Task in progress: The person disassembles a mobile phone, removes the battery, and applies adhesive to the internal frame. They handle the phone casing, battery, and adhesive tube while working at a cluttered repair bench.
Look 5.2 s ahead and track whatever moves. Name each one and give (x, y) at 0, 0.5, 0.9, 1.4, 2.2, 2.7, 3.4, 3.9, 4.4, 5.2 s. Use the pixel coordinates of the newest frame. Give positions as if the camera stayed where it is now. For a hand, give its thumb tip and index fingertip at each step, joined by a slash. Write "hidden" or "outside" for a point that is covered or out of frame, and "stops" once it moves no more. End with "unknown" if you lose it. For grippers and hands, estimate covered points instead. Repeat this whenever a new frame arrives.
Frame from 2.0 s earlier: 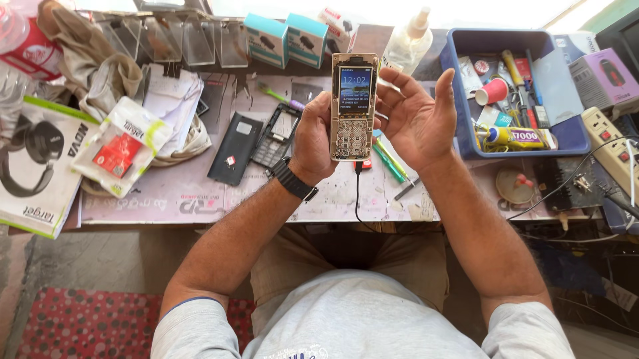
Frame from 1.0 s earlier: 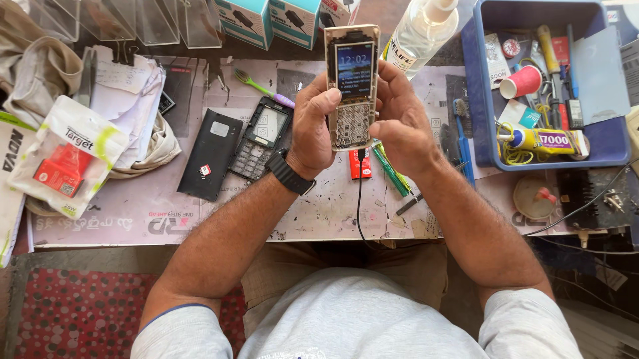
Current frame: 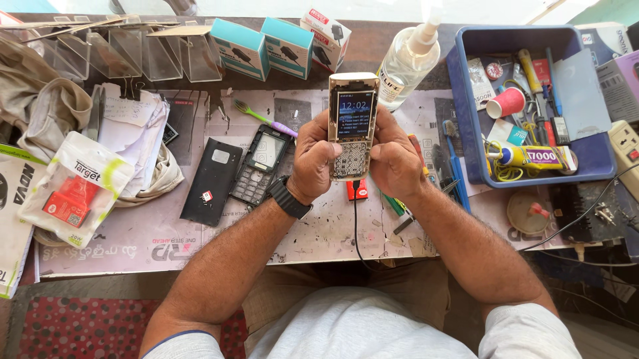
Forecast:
gold mobile phone without front cover: (352, 127) (366, 114) (360, 87) (383, 92) (355, 117) (359, 119) stops
left hand: (331, 151)/(358, 119) (345, 140)/(370, 107) (341, 106)/(366, 74) (364, 114)/(393, 82) (334, 139)/(361, 110) (341, 142)/(361, 117) stops
right hand: (379, 153)/(353, 101) (394, 142)/(366, 92) (388, 109)/(360, 63) (419, 114)/(386, 67) (381, 145)/(357, 97) (367, 147)/(356, 103) (364, 147)/(356, 107) (361, 144)/(353, 103) (365, 146)/(354, 106) (361, 144)/(355, 108)

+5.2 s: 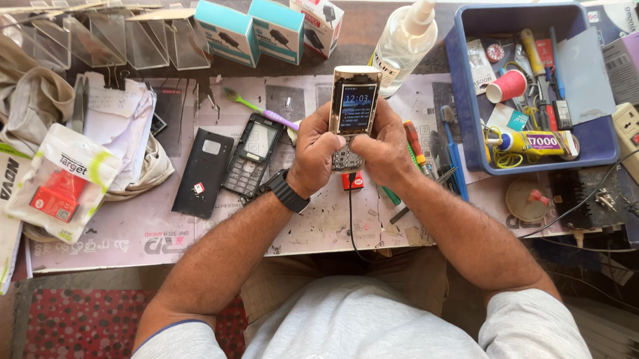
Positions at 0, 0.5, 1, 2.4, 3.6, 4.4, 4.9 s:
gold mobile phone without front cover: (352, 119) (354, 120) (354, 120) (352, 120) (349, 117) (352, 139) (356, 192)
left hand: (336, 141)/(357, 114) (336, 142)/(358, 117) (336, 143)/(358, 118) (332, 142)/(356, 111) (332, 137)/(355, 107) (343, 134)/(372, 108) (346, 189)/(374, 162)
right hand: (356, 141)/(349, 104) (360, 144)/(350, 102) (359, 146)/(350, 103) (369, 146)/(347, 99) (374, 138)/(347, 94) (369, 199)/(367, 177) (390, 215)/(393, 202)

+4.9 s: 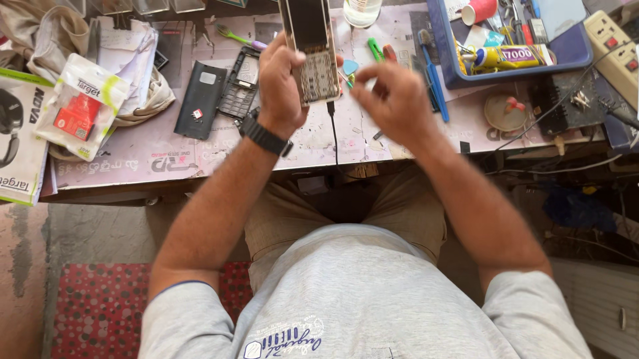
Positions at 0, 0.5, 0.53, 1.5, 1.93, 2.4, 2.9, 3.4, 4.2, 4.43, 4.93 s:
gold mobile phone without front cover: (312, 48) (320, 95) (319, 96) (311, 103) (315, 102) (314, 103) (320, 106) (320, 106) (321, 106) (320, 106) (331, 104)
black charging cable: (334, 140) (334, 140) (334, 140) (354, 153) (356, 148) (355, 140) (344, 157) stops
left hand: (302, 42)/(323, 17) (313, 103)/(330, 74) (312, 103)/(329, 74) (308, 127)/(313, 89) (313, 127)/(319, 91) (314, 128)/(321, 94) (315, 128)/(328, 93) (316, 127)/(329, 92) (315, 125)/(330, 90) (313, 124)/(329, 90) (321, 108)/(339, 88)
right hand: (351, 89)/(354, 80) (343, 157)/(361, 132) (342, 156)/(361, 133) (342, 143)/(355, 138) (345, 142)/(357, 139) (346, 144)/(358, 142) (364, 125)/(368, 108) (372, 115)/(369, 102) (365, 93)/(362, 79) (355, 90)/(356, 82) (347, 84)/(342, 86)

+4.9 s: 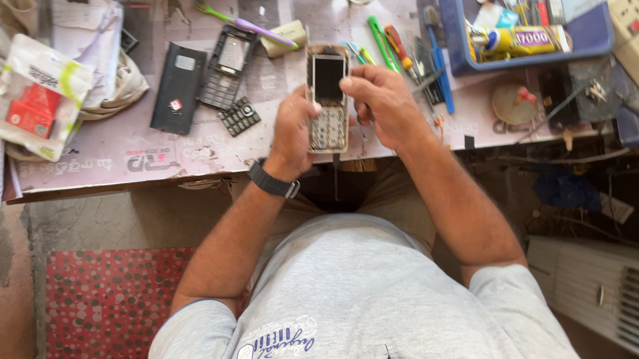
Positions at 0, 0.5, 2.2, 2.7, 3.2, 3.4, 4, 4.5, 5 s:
gold mobile phone without front cover: (327, 98) (323, 63) (297, 96) (305, 98) (292, 96) (268, 89) (306, 103) (314, 98) (309, 80)
black charging cable: (336, 179) (374, 119) (471, 110) stops
left hand: (316, 103)/(337, 80) (325, 78)/(322, 43) (291, 116)/(303, 85) (302, 121)/(315, 89) (287, 115)/(300, 82) (261, 106)/(278, 74) (294, 112)/(314, 93) (302, 108)/(296, 86) (316, 112)/(297, 76)
right hand: (346, 76)/(339, 76) (356, 122)/(367, 113) unknown

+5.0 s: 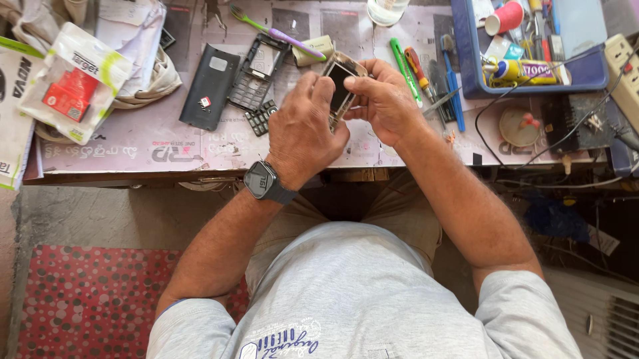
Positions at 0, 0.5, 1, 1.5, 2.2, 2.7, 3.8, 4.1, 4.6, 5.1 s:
gold mobile phone without front cover: (338, 92) (283, 84) (231, 85) (131, 86) (70, 104) (229, 105) (337, 104) (331, 100) (324, 92) (352, 102)
red phone battery: (347, 82) (347, 82) (352, 78) (265, 109) (196, 124) (150, 134) stops
left hand: (342, 121)/(329, 87) (290, 106)/(275, 88) (244, 107)/(216, 86) (156, 106)/(111, 89) (94, 130)/(43, 111) (239, 133)/(214, 104) (312, 101)/(347, 77) (305, 99)/(344, 72) (294, 92)/(336, 66) (362, 127)/(347, 98)
right hand: (347, 74)/(348, 66) (370, 123)/(373, 108) (356, 94)/(349, 65) (268, 118)/(254, 101) (273, 80)/(270, 69) (341, 114)/(343, 106) (379, 144)/(385, 140) (379, 141)/(387, 138) (376, 139)/(384, 135) (358, 121)/(352, 104)

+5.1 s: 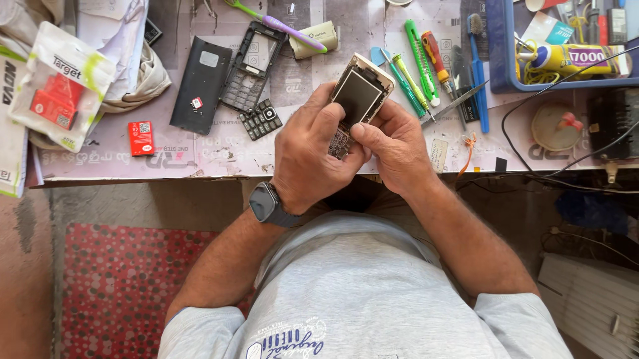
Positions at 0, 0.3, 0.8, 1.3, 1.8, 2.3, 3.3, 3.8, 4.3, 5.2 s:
left hand: (362, 137)/(343, 108) (345, 147)/(326, 106) (333, 140)/(342, 115) (329, 127)/(342, 112) (328, 132)/(347, 107) (327, 137)/(349, 111) (333, 139)/(350, 113) (342, 143)/(351, 120) stops
right hand: (361, 127)/(354, 106) (372, 128)/(361, 114) (366, 117)/(357, 97) (370, 115)/(383, 64) (359, 129)/(370, 72) (359, 130)/(371, 72) (356, 129)/(374, 80) (359, 141)/(381, 120) (349, 160)/(372, 142) (344, 158)/(374, 140)

